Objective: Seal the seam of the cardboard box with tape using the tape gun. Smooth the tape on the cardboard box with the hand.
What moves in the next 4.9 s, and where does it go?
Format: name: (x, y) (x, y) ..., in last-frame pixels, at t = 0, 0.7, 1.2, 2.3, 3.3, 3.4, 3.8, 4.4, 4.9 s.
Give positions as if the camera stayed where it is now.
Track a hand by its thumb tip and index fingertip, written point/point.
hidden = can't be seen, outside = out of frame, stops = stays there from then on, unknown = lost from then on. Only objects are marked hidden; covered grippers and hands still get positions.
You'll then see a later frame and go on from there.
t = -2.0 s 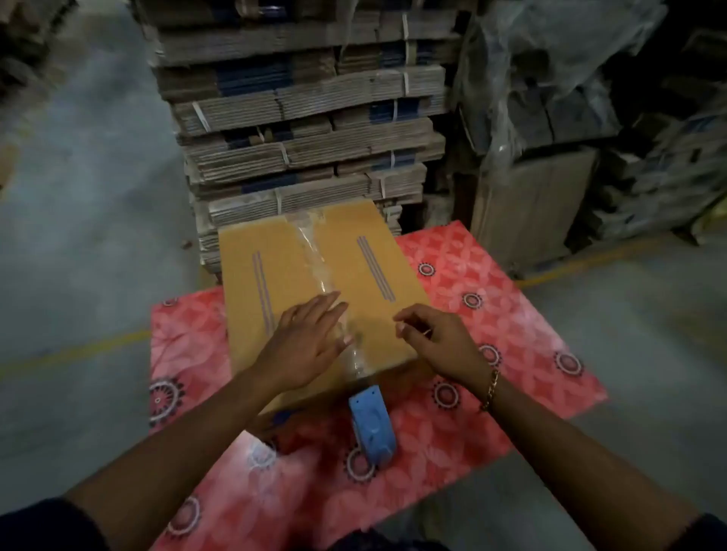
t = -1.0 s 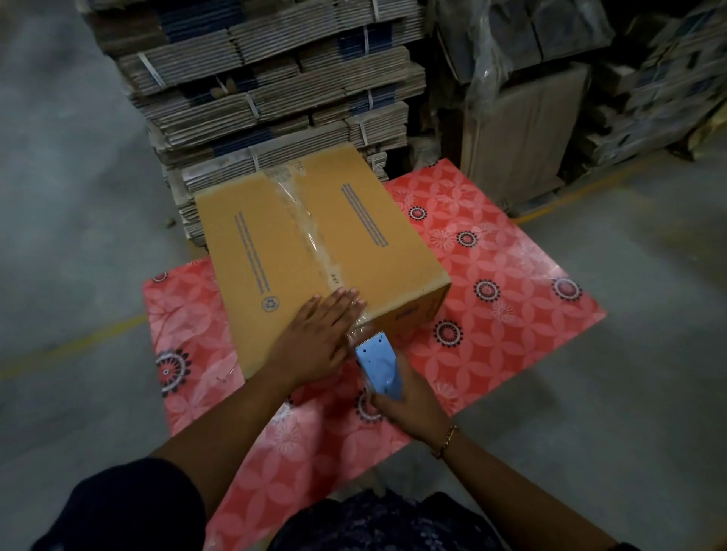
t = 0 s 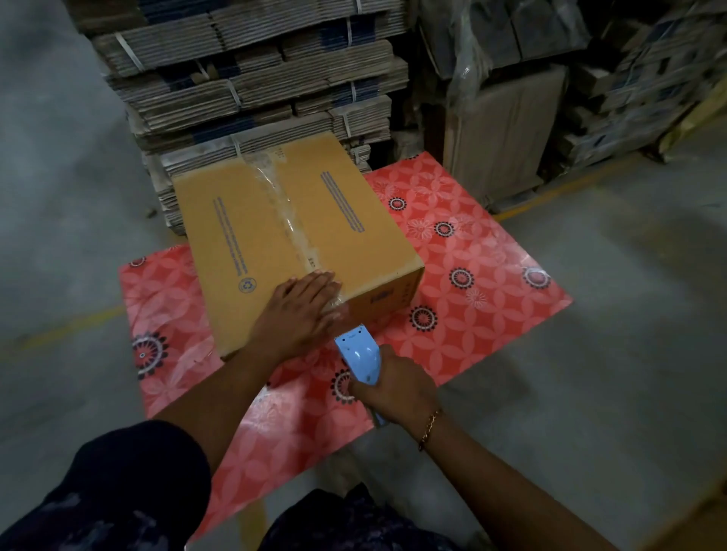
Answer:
blue tape gun with clear tape roll: (363, 362) (375, 336) (406, 346) (378, 365) stops
left hand: (334, 313)/(332, 283) (331, 313)/(334, 284) (330, 313)/(334, 282) (331, 302)/(334, 273) (323, 315)/(337, 278) (323, 315)/(336, 281) (317, 322)/(346, 293) (312, 321)/(331, 303) (318, 324)/(325, 312)
right hand: (349, 383)/(375, 363) (343, 334)/(350, 337) (390, 361)/(394, 342) (372, 378)/(376, 341) (352, 322)/(350, 323) (352, 321)/(350, 321) (354, 322)/(353, 324) (348, 314)/(348, 318) (370, 309)/(371, 313)

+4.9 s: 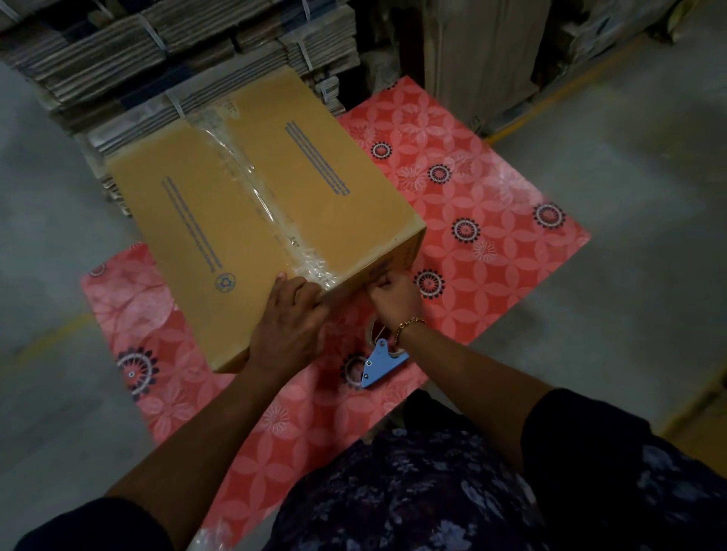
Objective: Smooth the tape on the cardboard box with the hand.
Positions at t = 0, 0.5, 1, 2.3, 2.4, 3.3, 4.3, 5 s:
brown cardboard box: (264, 216) (265, 206) (264, 197) (264, 199) (264, 199) (264, 199) (264, 199) (273, 203)
left hand: (315, 319)/(320, 306) (318, 265)/(317, 232) (320, 258)/(316, 230) (321, 258)/(317, 229) (320, 258)/(316, 230) (318, 258)/(317, 229) (320, 257)/(314, 227) (232, 297)/(216, 308)
right hand: (371, 291)/(372, 296) (384, 238)/(387, 250) (346, 285)/(330, 291) (355, 286)/(342, 299) (351, 282)/(334, 290) (366, 281)/(340, 284) (391, 282)/(384, 294) (377, 186)/(377, 192)

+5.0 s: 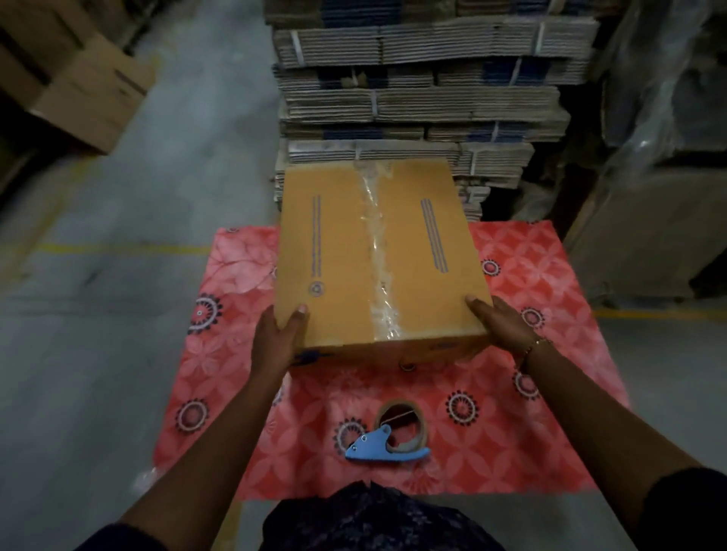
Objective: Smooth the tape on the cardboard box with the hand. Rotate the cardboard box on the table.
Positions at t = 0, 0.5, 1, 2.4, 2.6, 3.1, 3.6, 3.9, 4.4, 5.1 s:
brown cardboard box: (377, 261) (319, 258) (288, 267) (282, 273) stops
blue tape gun with clear tape roll: (393, 434) (393, 434) (393, 434) (402, 365) (417, 326) (391, 249) (405, 259) (397, 271) (379, 250) (370, 248)
left hand: (302, 308)/(286, 307) (224, 311)/(220, 305) (198, 318)/(185, 313) (386, 355)/(441, 381) (395, 321)/(443, 325) (367, 251)/(420, 248) (388, 267)/(393, 251) (379, 272)/(385, 258) (364, 252)/(371, 242) (354, 235)/(389, 253)
right hand: (466, 298)/(464, 301) (406, 306)/(409, 300) (375, 311)/(379, 309) (419, 335)/(410, 303) (468, 301)/(464, 285) (428, 323)/(413, 349) (428, 325)/(417, 343) (424, 340)/(417, 360) (403, 329)/(407, 327) (383, 317)/(380, 338)

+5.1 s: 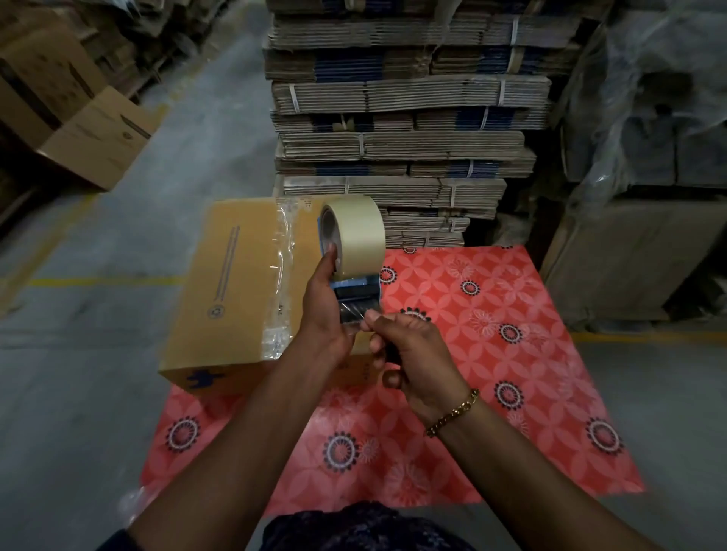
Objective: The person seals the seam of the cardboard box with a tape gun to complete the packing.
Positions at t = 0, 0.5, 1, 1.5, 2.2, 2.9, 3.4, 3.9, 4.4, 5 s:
blue tape gun with clear tape roll: (353, 257) (350, 289) (358, 312) (353, 314) stops
left hand: (340, 247)/(371, 264) (342, 284)/(364, 290) (343, 312)/(341, 299) (312, 342)/(323, 329) (350, 370)/(350, 361) (344, 367)/(346, 363) (348, 364)/(347, 363) (356, 358)/(349, 363) (359, 359)/(348, 360) (360, 356)/(344, 354)
right hand: (365, 313)/(363, 331) (368, 350)/(372, 365) (360, 364)/(363, 378) (360, 366)/(358, 375) (361, 362)/(359, 375) (375, 372)/(374, 351) (369, 362)/(371, 363) (371, 360)/(370, 362) (363, 354)/(357, 373) (366, 354)/(364, 368)

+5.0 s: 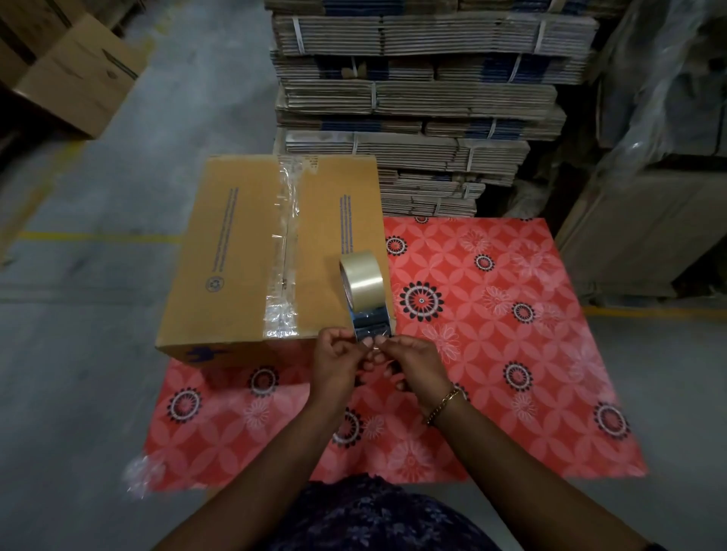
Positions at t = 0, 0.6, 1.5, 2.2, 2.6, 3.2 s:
blue tape gun with clear tape roll: (365, 295) (364, 298) (362, 290) (507, 304) (519, 296) (519, 290)
left hand: (370, 338)/(353, 335) (368, 343)/(351, 345) (329, 285)/(331, 284) (373, 300)/(355, 273) (388, 286)/(357, 271) (391, 286)/(362, 272)
right hand: (377, 338)/(373, 352) (384, 339)/(399, 372) (341, 318)/(376, 288) (490, 315)/(496, 312) (508, 300)/(511, 300) (513, 302)/(517, 303)

